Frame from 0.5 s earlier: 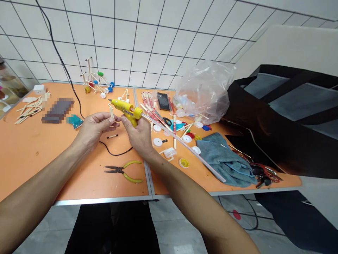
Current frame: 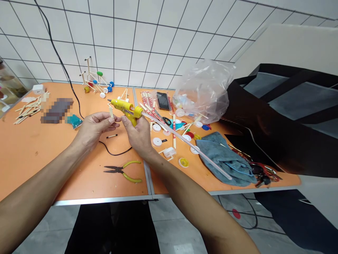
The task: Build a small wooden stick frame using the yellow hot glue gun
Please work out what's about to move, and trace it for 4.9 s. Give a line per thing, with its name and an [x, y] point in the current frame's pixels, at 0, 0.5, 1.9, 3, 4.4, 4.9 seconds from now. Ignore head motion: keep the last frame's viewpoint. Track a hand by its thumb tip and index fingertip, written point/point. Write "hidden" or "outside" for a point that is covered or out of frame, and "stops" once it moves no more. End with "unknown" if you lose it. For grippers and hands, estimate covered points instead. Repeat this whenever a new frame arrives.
short wooden stick piece: [111, 113] [111, 113] [111, 113] [148, 130] [144, 110] [143, 109]
left hand: [120, 117]/[114, 118] [121, 117]/[114, 118] [121, 116]/[116, 119] [157, 137]/[152, 141] [150, 116]/[149, 117] [150, 115]/[148, 117]
right hand: [120, 113]/[120, 113] [120, 113]/[120, 113] [119, 115]/[119, 110] [134, 131]/[131, 121] unknown

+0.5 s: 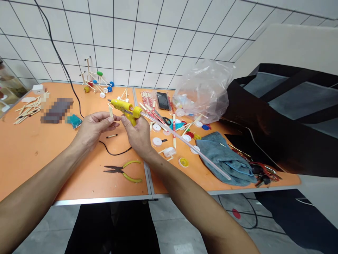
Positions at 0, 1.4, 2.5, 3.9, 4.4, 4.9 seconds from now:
short wooden stick piece: [111, 113] [111, 112] [148, 130] [144, 109] stops
left hand: [121, 117]/[114, 118] [120, 116]/[115, 118] [157, 136]/[152, 141] [150, 116]/[149, 117] stops
right hand: [119, 113]/[120, 113] [119, 115]/[119, 110] [134, 131]/[131, 121] unknown

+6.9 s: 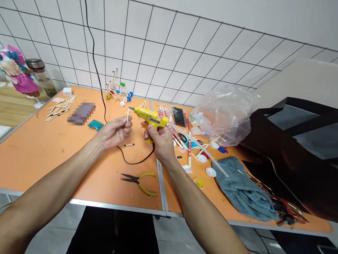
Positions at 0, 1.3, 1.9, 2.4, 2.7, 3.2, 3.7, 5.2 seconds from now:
right hand: [148, 122]/[144, 122] [145, 125]/[141, 125] [145, 124]/[142, 123] [146, 125]/[141, 124] [146, 125]/[142, 125] [147, 125]/[143, 128] stops

